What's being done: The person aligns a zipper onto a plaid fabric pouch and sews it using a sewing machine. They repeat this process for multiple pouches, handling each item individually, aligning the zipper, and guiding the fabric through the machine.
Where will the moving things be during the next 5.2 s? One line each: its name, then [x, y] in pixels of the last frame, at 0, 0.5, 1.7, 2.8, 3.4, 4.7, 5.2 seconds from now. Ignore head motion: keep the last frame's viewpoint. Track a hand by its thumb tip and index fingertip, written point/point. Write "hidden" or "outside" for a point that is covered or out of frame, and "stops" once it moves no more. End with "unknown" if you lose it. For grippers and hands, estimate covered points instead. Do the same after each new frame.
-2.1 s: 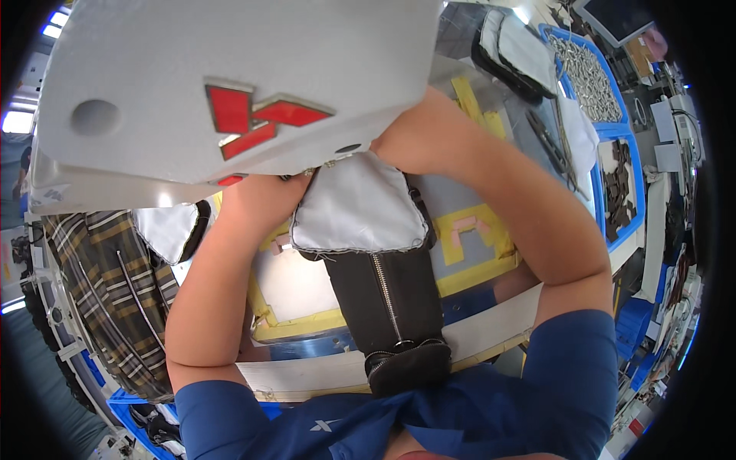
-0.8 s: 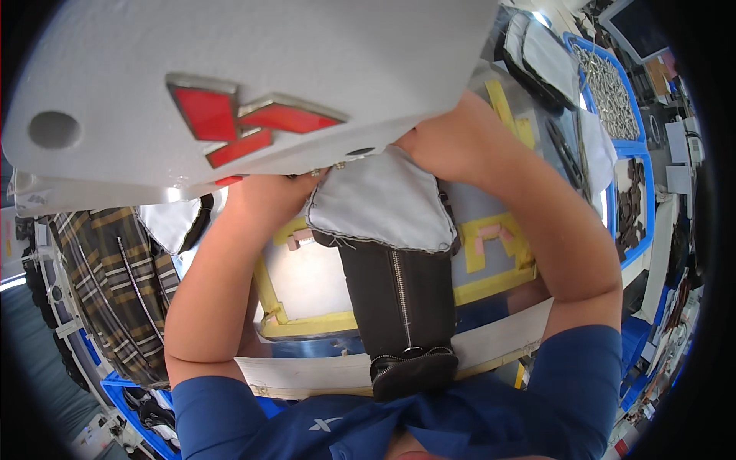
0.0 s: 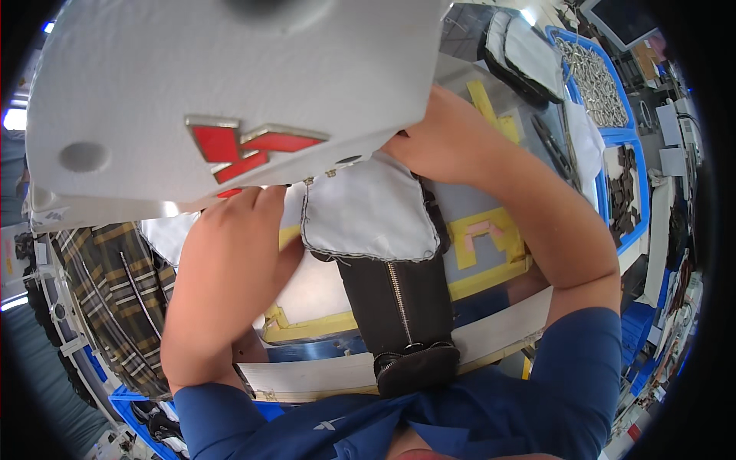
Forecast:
black zippered pouch with white-lined end: [393, 281] [395, 287] [379, 293] [408, 289] [409, 294] hidden [607, 293]
left hand: [293, 247]/[277, 209] [370, 280]/[376, 203] [359, 283]/[351, 216] [378, 275]/[375, 223] [374, 271]/[372, 268] [369, 210]/[370, 190] [290, 276]/[283, 248]
right hand: [376, 135]/[393, 134] [375, 133]/[391, 128] [367, 141]/[350, 125] [397, 138]/[386, 115] [403, 130]/[416, 129] unknown

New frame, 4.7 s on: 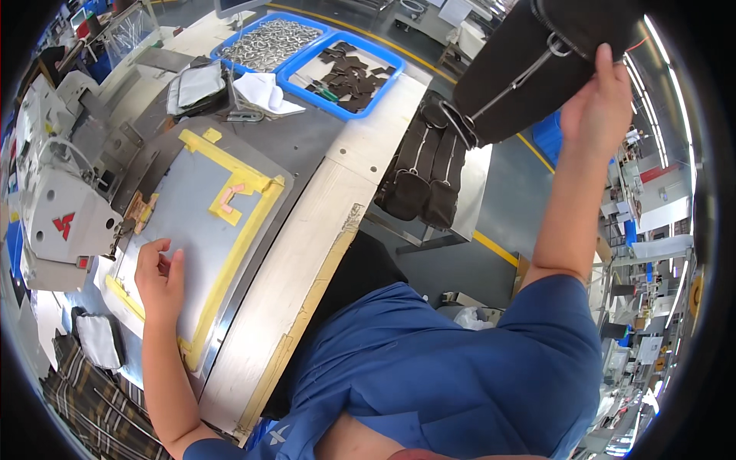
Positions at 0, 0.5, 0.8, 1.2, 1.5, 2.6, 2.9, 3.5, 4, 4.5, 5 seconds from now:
black zippered pouch with white-lined end: [531, 71] [458, 139] [439, 163] hidden hidden hidden hidden hidden hidden hidden hidden
plaid and black zipper panel: [75, 408] [75, 408] [75, 408] [115, 448] [112, 453] [114, 311] [95, 284] [51, 269] [77, 270] [71, 274] [86, 297]
left hand: [177, 254]/[167, 243] [160, 320]/[144, 305] [131, 381]/[113, 382] [128, 423]/[124, 434] [113, 435]/[118, 444] [174, 271]/[158, 251] [187, 286]/[180, 265] [177, 304]/[149, 301] [197, 327]/[192, 309] [184, 319]/[189, 316] [172, 325]/[173, 329]
right hand: [603, 47]/[598, 48] [505, 76]/[499, 79] [441, 79]/[448, 78] [349, 80]/[348, 73] [319, 114]/[314, 109] [157, 243]/[142, 215] [125, 193]/[137, 206] [163, 288]/[144, 266] [169, 291]/[152, 272] [164, 299]/[149, 272] [191, 278]/[158, 275]

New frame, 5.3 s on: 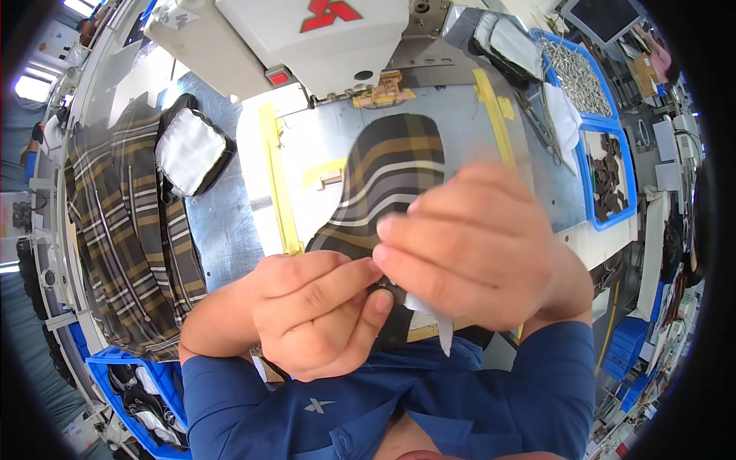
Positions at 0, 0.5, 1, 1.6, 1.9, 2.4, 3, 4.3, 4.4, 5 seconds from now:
plaid and black zipper panel: [374, 230] [371, 250] [374, 262] [368, 259] [376, 267] [381, 290] [377, 280] [410, 205] stops
left hand: [364, 284]/[370, 304] [363, 281]/[357, 304] [345, 332]/[306, 251] [341, 293]/[355, 286] [349, 296]/[357, 293] [355, 342]/[363, 281] [359, 278]/[369, 271] [406, 207]/[389, 132] stops
right hand: [413, 252]/[400, 243] [416, 280]/[404, 270] [420, 278]/[410, 274] [404, 289]/[404, 299] [406, 292]/[404, 301] [419, 273]/[412, 274] [407, 283]/[402, 267] [417, 111]/[426, 91] [416, 114]/[423, 105] [409, 151]/[399, 130]

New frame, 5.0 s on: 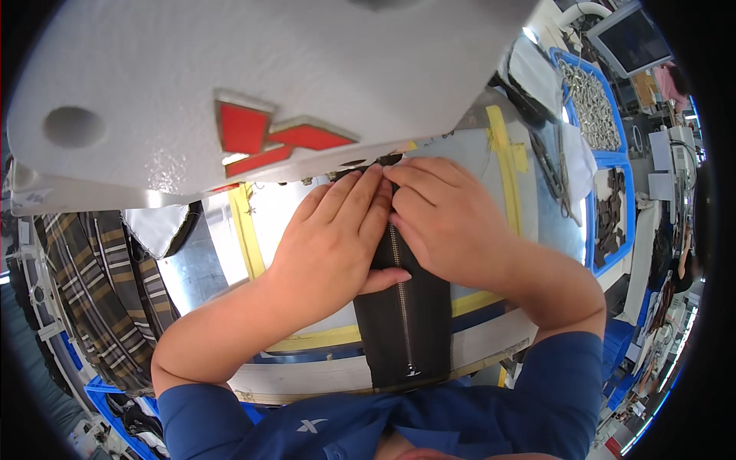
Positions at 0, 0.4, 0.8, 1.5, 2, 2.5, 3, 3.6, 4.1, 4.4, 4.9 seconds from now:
small dark leather tab: hidden hidden hidden hidden hidden [608, 203] [450, 185] [381, 170] [374, 172] [373, 175] [377, 179]
left hand: [397, 272]/[382, 188] [398, 272]/[383, 190] [394, 274]/[382, 188] [388, 273]/[381, 189] [370, 257]/[372, 178] [382, 260]/[377, 178] [397, 272]/[395, 223] [399, 277]/[399, 231] [398, 278]/[398, 233] [399, 263]/[387, 199] [384, 255]/[375, 193]
right hand: [405, 217]/[394, 190] [398, 228]/[395, 195] [393, 225]/[393, 191] [391, 227]/[393, 193] [607, 180]/[611, 182] [606, 204]/[611, 201] [467, 167]/[467, 159] [410, 193]/[399, 172] [403, 193]/[389, 175] [402, 191]/[390, 176] [406, 199]/[399, 185]

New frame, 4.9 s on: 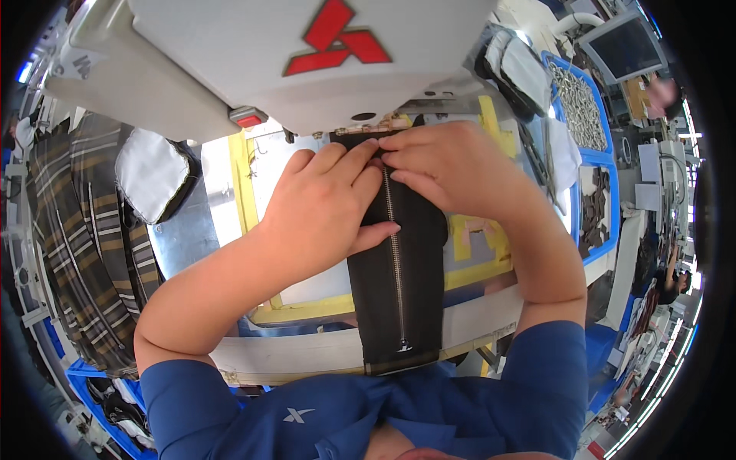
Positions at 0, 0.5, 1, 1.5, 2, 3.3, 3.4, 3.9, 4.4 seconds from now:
plaid and black zipper panel: [397, 255] [388, 250] [375, 246] [375, 246] [370, 251] [396, 245] stops
small dark leather tab: [378, 149] [366, 146] [349, 142] [353, 143] [347, 145] [383, 147] [383, 147] [383, 149] [387, 143]
metal D-ring: hidden hidden hidden hidden hidden hidden [574, 90] [388, 155] [393, 152]
left hand: [379, 228]/[373, 166] [377, 218]/[362, 165] [369, 217]/[346, 166] [371, 220]/[348, 172] [367, 222]/[341, 173] [384, 230]/[386, 183] [390, 229]/[392, 182] [389, 226]/[385, 167] [385, 231]/[385, 165]
right hand: [402, 173]/[396, 161] [399, 170]/[384, 153] [385, 165]/[373, 153] [386, 165]/[372, 152] [381, 171]/[364, 156] [574, 101]/[578, 95] [570, 99]/[568, 90] [408, 155]/[396, 145] [397, 141]/[404, 141]

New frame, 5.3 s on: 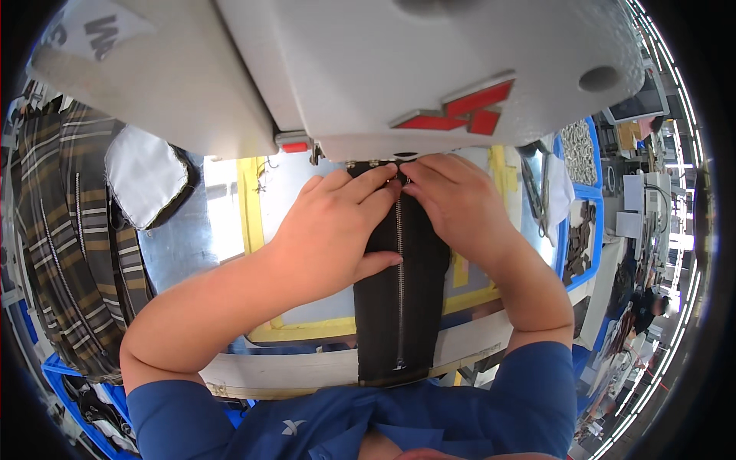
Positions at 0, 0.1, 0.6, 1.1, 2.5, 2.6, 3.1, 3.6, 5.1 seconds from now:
plaid and black zipper panel: [400, 270] [401, 270] [400, 273] [371, 270] [370, 271] [370, 272] [371, 272] [373, 274] [370, 282]
small dark leather tab: [400, 175] [400, 174] [396, 170] [366, 163] hidden hidden hidden hidden [368, 152]
metal D-ring: [400, 182] [400, 181] [398, 177] [367, 171] hidden hidden hidden hidden [367, 164]
white-lined pouch end piece: [148, 176] [148, 176] [148, 176] [148, 176] [148, 176] [148, 176] [148, 176] [148, 176] [212, 244]
left hand: [385, 258]/[392, 190] [385, 258]/[392, 188] [378, 251]/[385, 183] [368, 228]/[355, 174] [369, 243]/[360, 167] [373, 254]/[357, 165] [380, 281]/[348, 171] [371, 266]/[355, 165] [224, 284]/[231, 281]
right hand: [413, 189]/[408, 170] [414, 188]/[407, 170] [409, 186]/[403, 167] [383, 172]/[382, 161] [371, 211]/[377, 165] [369, 220]/[377, 165] [368, 236]/[376, 165] [364, 231]/[381, 159] [353, 255]/[348, 198]

